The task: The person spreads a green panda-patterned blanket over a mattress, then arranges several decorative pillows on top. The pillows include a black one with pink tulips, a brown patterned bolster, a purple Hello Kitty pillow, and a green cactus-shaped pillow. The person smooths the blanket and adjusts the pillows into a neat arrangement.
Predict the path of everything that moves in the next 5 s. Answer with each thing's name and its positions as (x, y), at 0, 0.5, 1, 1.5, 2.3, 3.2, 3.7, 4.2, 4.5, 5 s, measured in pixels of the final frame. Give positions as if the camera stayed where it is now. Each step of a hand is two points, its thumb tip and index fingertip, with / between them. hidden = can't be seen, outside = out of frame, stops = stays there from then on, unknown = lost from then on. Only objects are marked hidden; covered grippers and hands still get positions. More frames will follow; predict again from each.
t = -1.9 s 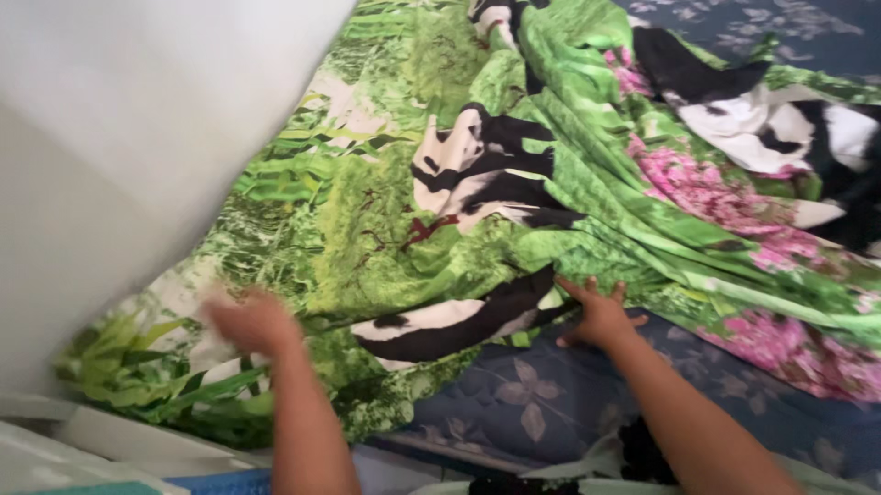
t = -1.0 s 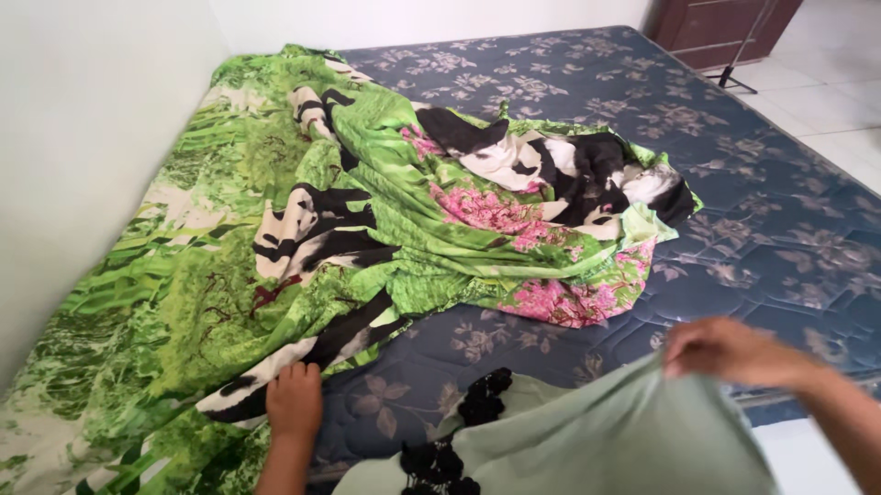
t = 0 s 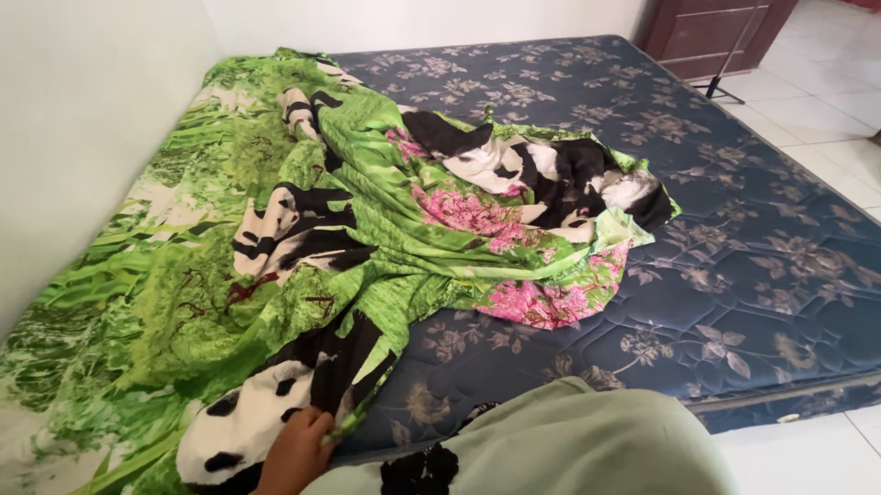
green panda-patterned blanket: (330, 247) (307, 251) (291, 248) (310, 258) (349, 227) (412, 228) (399, 228) (388, 220) (388, 228) (384, 210)
left hand: (335, 439)/(330, 424) (284, 406)/(291, 386) (220, 455)/(229, 430) (299, 406)/(301, 402) (561, 332)/(582, 305) (553, 379)/(561, 373) (556, 301)/(556, 310) (565, 350)/(578, 336) (556, 324)/(559, 324) (530, 234)/(527, 230)
right hand: (567, 270)/(560, 233) (338, 390)/(319, 345) (497, 276)/(480, 244) (575, 279)/(583, 272) (593, 258)/(587, 270) (782, 315)/(772, 300) (684, 286)/(672, 288) (559, 286)/(590, 258) (559, 308)/(569, 279) (563, 278)/(554, 262)

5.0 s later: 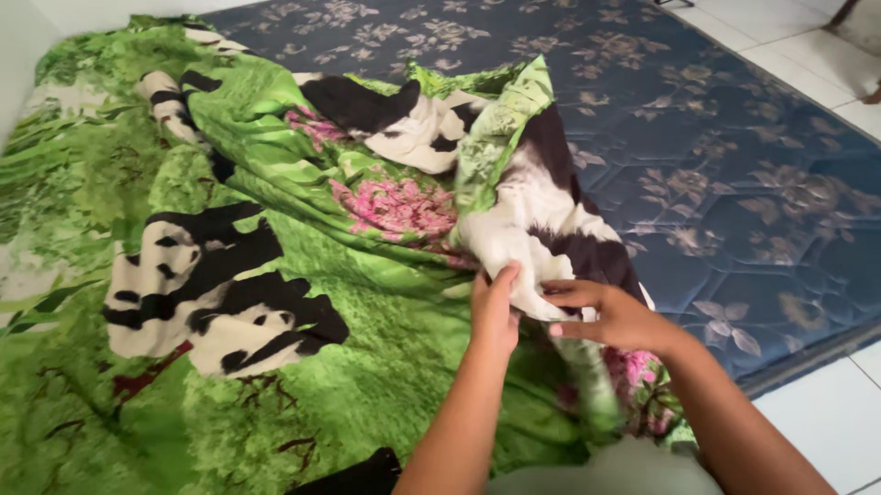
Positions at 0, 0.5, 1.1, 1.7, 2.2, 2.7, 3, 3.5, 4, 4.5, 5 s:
green panda-patterned blanket: (317, 261) (227, 238) (201, 215) (239, 138) (365, 67) (478, 9) outside outside outside (519, 45) (491, 176)
left hand: (511, 263)/(505, 251) (592, 258)/(577, 235) (568, 162)/(539, 186) (719, 107)/(678, 113) (838, 105)/(814, 117) (876, 83)/(851, 81) (809, 59)/(787, 66) (772, 78)/(764, 80) outside (819, 73)/(784, 62) (773, 224)/(753, 227)
right hand: (562, 324)/(546, 300) (528, 222)/(560, 185) (572, 212)/(555, 220) (617, 98)/(633, 127) (705, 100)/(692, 122) (745, 123)/(728, 138) (707, 108)/(702, 126) (714, 62)/(677, 58) outside (491, 36)/(478, 32) (593, 103)/(577, 110)

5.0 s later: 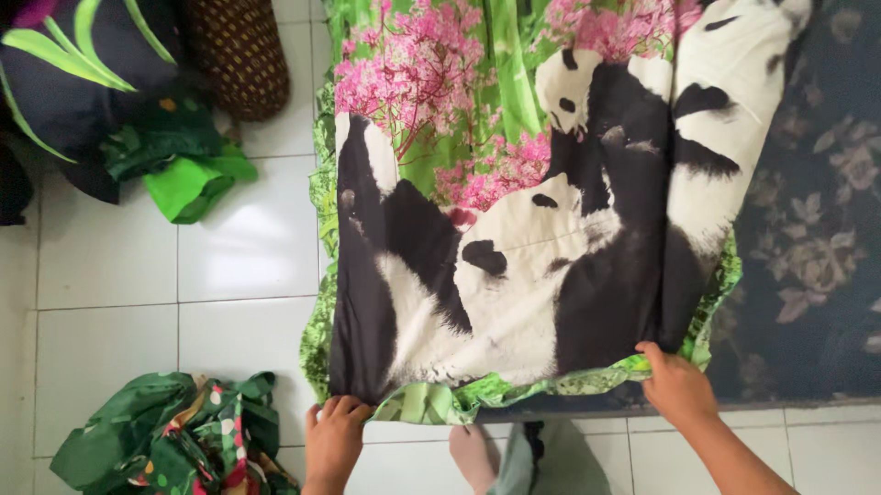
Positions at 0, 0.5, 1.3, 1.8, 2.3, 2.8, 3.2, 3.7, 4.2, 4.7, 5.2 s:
green panda-patterned blanket: (523, 179) (545, 204) (522, 192) (531, 195) (481, 197) (491, 198) (504, 190) (523, 197) (519, 200) (545, 204) (593, 200)
left hand: (357, 421)/(368, 409) (583, 410)/(573, 360) (520, 439)/(538, 415) (467, 442)/(486, 428) (577, 398)/(568, 359) (584, 382)/(599, 370) (553, 397)/(573, 380) (503, 410)/(517, 391) (749, 383)/(746, 325) (778, 344)/(796, 319) (816, 367)/(851, 344)
right hand: (651, 376)/(641, 346) (621, 382)/(616, 361) (671, 199)/(637, 194) (721, 247)/(701, 234) (631, 346)/(614, 351) (673, 248)/(647, 240) (811, 145)/(783, 154) (818, 247)/(782, 256) (766, 313)/(746, 309) (839, 238)/(771, 222) outside

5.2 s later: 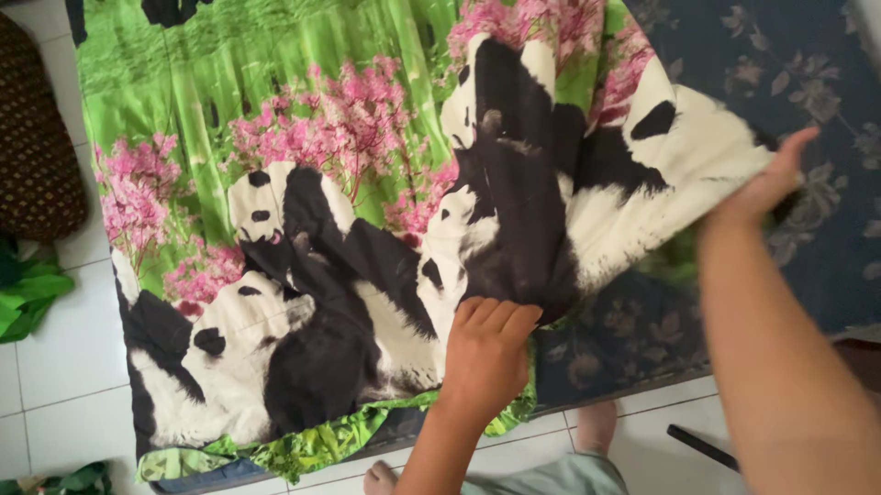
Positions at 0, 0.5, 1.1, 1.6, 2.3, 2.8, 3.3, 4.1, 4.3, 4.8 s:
green panda-patterned blanket: (372, 213) (411, 200) (380, 191) (374, 178) (512, 201) (503, 212) (505, 225) (477, 226) (482, 236) (398, 274)
left hand: (519, 336)/(536, 313) (485, 382)/(495, 365) (468, 332)/(480, 323) (590, 328)/(585, 317) (539, 364)/(539, 355) (597, 417)/(595, 397) (580, 421)/(588, 414) (478, 426)/(455, 410) (420, 434)/(407, 417) (421, 434)/(425, 429)
right hand: (815, 139)/(754, 119) outside (545, 397)/(519, 380) (630, 349)/(658, 318) outside outside outside (617, 335)/(622, 306) (536, 374)/(535, 360) (516, 417)/(513, 414)

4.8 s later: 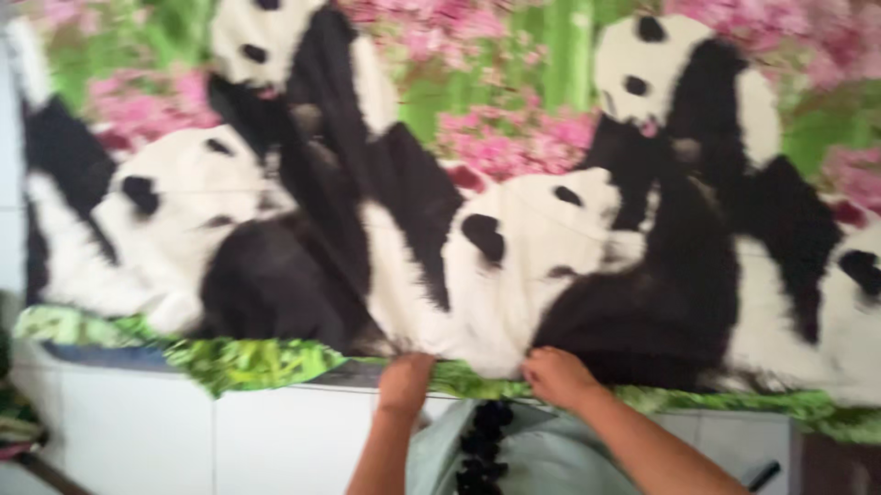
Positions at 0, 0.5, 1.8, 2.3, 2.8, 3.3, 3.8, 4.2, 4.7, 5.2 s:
green panda-patterned blanket: (454, 193) (395, 197) outside outside stops
left hand: (422, 373)/(426, 369) (190, 347)/(186, 345) (287, 359)/(269, 339) unknown
right hand: (536, 385)/(535, 381) (371, 367)/(358, 353) (390, 344)/(381, 303) unknown

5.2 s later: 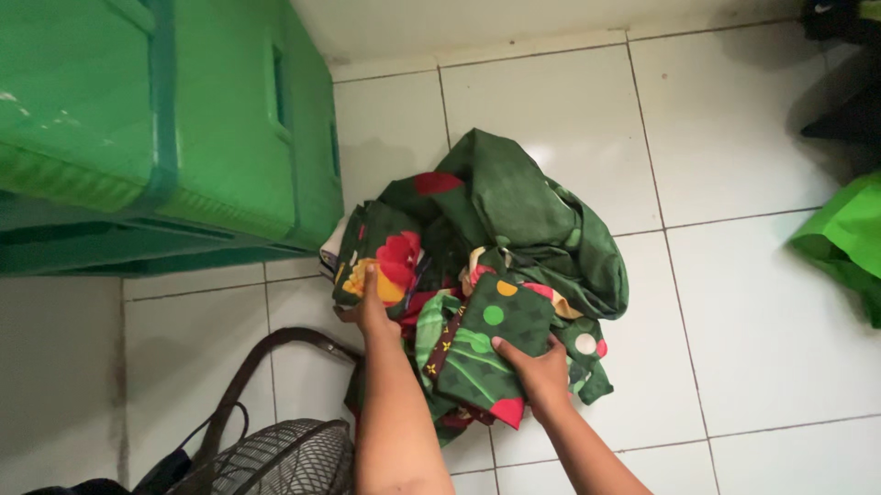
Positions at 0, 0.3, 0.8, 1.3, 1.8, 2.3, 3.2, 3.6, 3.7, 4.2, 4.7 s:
folded green polka-dot cloth: (491, 344) (507, 350) (580, 373) (784, 411) outside outside outside outside outside outside outside
folded purple and green floral cloth bundle: (374, 258) (400, 250) (492, 290) (681, 264) outside outside outside outside outside outside outside
crumpled dark green patterned sheet: (496, 268) (496, 268) (527, 287) (680, 322) (680, 322) (680, 322) (680, 322) (680, 322) (680, 322) hidden hidden
left hand: (374, 270)/(353, 286) (397, 261)/(386, 261) (487, 311)/(489, 308) (662, 294)/(637, 280) outside outside outside outside outside outside outside
right hand: (499, 342)/(540, 336) (519, 350)/(528, 346) (592, 370)/(590, 356) (796, 408)/(779, 391) outside outside outside outside outside outside outside

